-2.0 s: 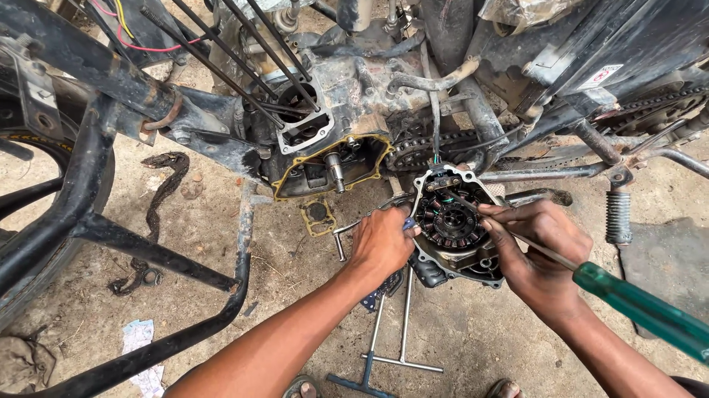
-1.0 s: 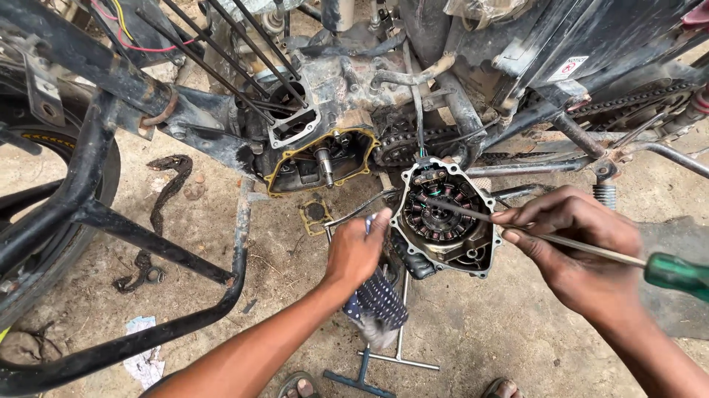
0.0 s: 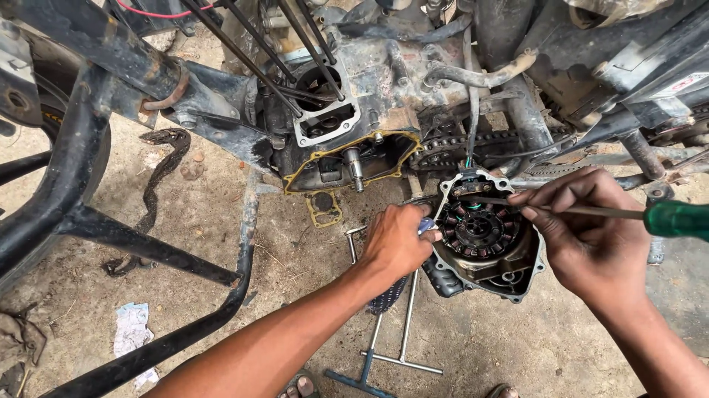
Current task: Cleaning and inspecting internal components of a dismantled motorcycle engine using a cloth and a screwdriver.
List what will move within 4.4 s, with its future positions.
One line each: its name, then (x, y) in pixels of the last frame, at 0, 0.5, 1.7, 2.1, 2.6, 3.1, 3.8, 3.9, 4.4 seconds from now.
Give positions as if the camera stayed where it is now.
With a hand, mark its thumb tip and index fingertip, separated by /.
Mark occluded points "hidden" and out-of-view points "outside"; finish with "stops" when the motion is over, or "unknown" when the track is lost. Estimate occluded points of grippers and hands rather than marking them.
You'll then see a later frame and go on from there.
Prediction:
green-handled screwdriver: (626, 213) (614, 191) (592, 223) (576, 175) (648, 191) (690, 231) (691, 236) (682, 236) (672, 233)
navy polka-dot cloth: (390, 290) (425, 230) (430, 227) (432, 227) (432, 227) (429, 223) stops
left hand: (428, 238)/(424, 211) (438, 240)/(429, 216) (436, 238)/(428, 222) (433, 238)/(429, 219) (440, 237)/(425, 235) (437, 231)/(427, 222) (436, 231)/(425, 219) (435, 228)/(429, 209) (437, 230)/(428, 210)
right hand: (528, 209)/(557, 217) (521, 200)/(550, 202) (507, 207)/(530, 216) (496, 196)/(500, 197) (545, 199)/(558, 195) (563, 222)/(561, 219) (556, 221)/(553, 217) stops

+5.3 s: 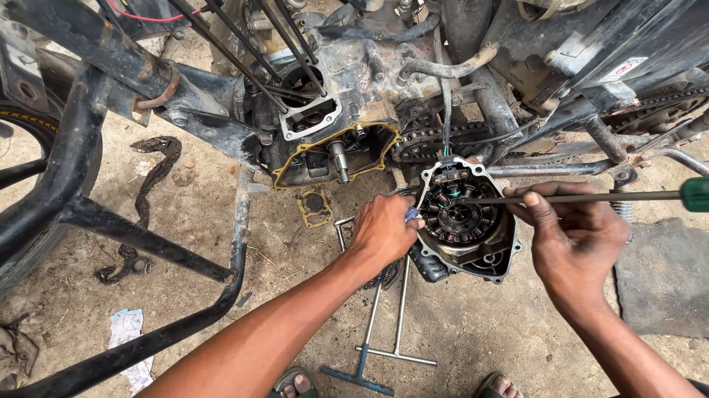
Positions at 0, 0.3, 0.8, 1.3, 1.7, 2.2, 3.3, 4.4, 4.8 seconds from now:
green-handled screwdriver: (645, 196) (646, 199) (645, 202) (657, 219) (629, 222) (572, 182) (644, 214) (558, 231) (577, 291)
navy polka-dot cloth: (385, 272) (383, 274) (381, 273) (408, 213) (411, 209) (410, 212) (377, 272) (387, 301) (361, 306)
left hand: (418, 222)/(412, 205) (417, 224)/(405, 222) (419, 223)/(411, 206) (417, 222)/(409, 209) (410, 220)/(407, 202) (412, 220)/(404, 219) (411, 218)/(402, 220) (424, 244)/(403, 279) (391, 211)/(382, 244)
right hand: (525, 198)/(529, 196) (526, 199)/(532, 196) (527, 200)/(531, 198) (537, 206)/(541, 206) (518, 208)/(525, 197) (511, 202)/(509, 199) (527, 222)/(544, 220) (450, 260)/(456, 258) (488, 225)/(497, 236)

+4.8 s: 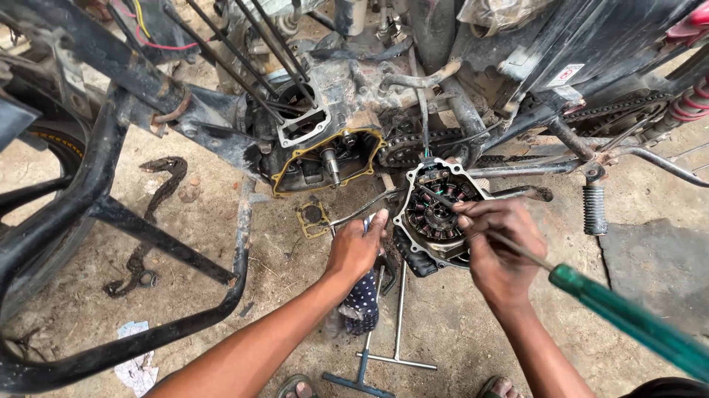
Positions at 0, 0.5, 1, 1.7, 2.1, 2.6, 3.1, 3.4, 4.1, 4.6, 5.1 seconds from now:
green-handled screwdriver: (554, 271) (433, 333) (454, 343) (393, 358) (401, 361) stops
navy polka-dot cloth: (359, 301) (378, 265) (414, 206) (415, 197) (445, 285) (507, 213) (477, 188) (479, 191) (455, 280) (424, 189) (430, 271)
engine side cover with stator coil: (443, 212) (443, 212) (459, 215) (460, 215) (484, 229) (459, 221) (452, 223) (449, 217) (453, 214) (458, 219) (452, 217)
left hand: (383, 210)/(377, 243) (407, 206)/(390, 223) (420, 207)/(403, 200) (422, 200)/(408, 202) (443, 240)/(451, 244) (406, 236)/(399, 222) (406, 220)/(400, 197) (403, 219)/(398, 193) (389, 220)/(397, 188) (391, 214)/(398, 199) (398, 218)/(403, 205)
right hand: (466, 212)/(474, 221) (431, 276)/(424, 270) (436, 283)/(439, 256) (408, 372)/(387, 345) (460, 273)/(415, 266) (464, 196)/(482, 179) (456, 220)/(424, 189) (490, 225)/(457, 196) (460, 312)/(450, 290) (415, 217)/(418, 185) (434, 285)/(419, 262)

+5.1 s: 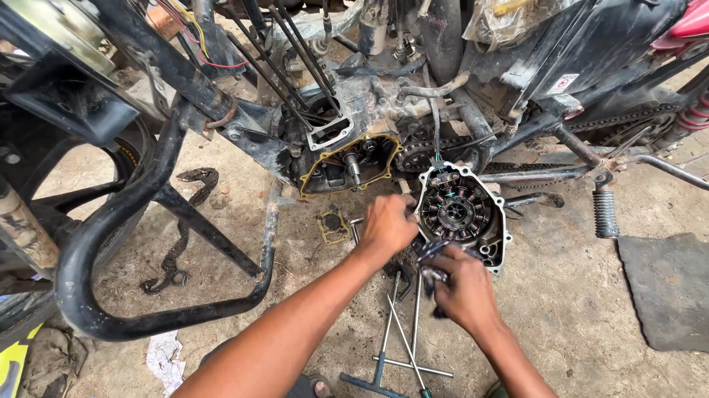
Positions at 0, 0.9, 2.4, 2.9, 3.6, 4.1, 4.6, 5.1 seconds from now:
navy polka-dot cloth: (441, 265) (384, 301) (490, 240) (455, 245) (427, 204) (430, 194) (424, 187) (424, 182)
engine side cover with stator coil: (461, 216) (466, 226) (435, 232) (425, 218) (367, 197) (370, 181) (367, 178) (366, 173)
left hand: (412, 216)/(416, 205) (388, 254)/(384, 259) (457, 273)/(395, 249) (393, 266)/(372, 251) (298, 220)/(328, 209) (305, 203)/(329, 202) (319, 206)/(324, 199) (320, 200)/(326, 197)
right hand: (445, 278)/(431, 256) (387, 313)/(375, 285) (465, 238)/(462, 233) (481, 220)/(476, 215) (406, 206)/(415, 162) (403, 199)/(421, 159) (399, 191)/(419, 152) (395, 183)/(417, 148)

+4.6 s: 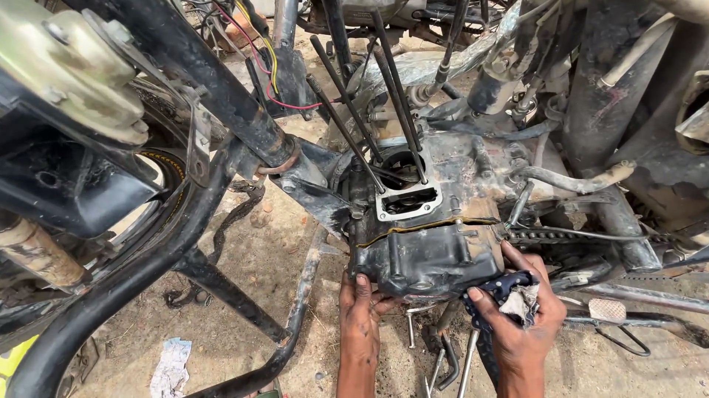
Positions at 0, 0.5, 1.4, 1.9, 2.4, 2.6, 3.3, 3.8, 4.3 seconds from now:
navy polka-dot cloth: (506, 298) (508, 293) (501, 304) (579, 309) (478, 264) (484, 258) (406, 342) (460, 366) (442, 394)
engine side cover with stator coil: (430, 261) (429, 255) (422, 263) (431, 276) (426, 275) (426, 266) (437, 276) (427, 278) (427, 278)
left hand: (363, 275)/(369, 260) (364, 268)/(371, 258) (359, 269)/(359, 265) (448, 306)/(359, 254) (470, 299)/(388, 253) (472, 297)/(388, 251) (411, 303)/(366, 268) outside (362, 271)/(351, 255)
right hand: (470, 294)/(505, 247) (467, 284)/(504, 243) (468, 295)/(502, 269) (594, 299)/(608, 293) (492, 272)/(498, 241) (492, 270)/(497, 236) (400, 390)/(382, 359) (522, 372)/(492, 360) (479, 369)/(477, 355)

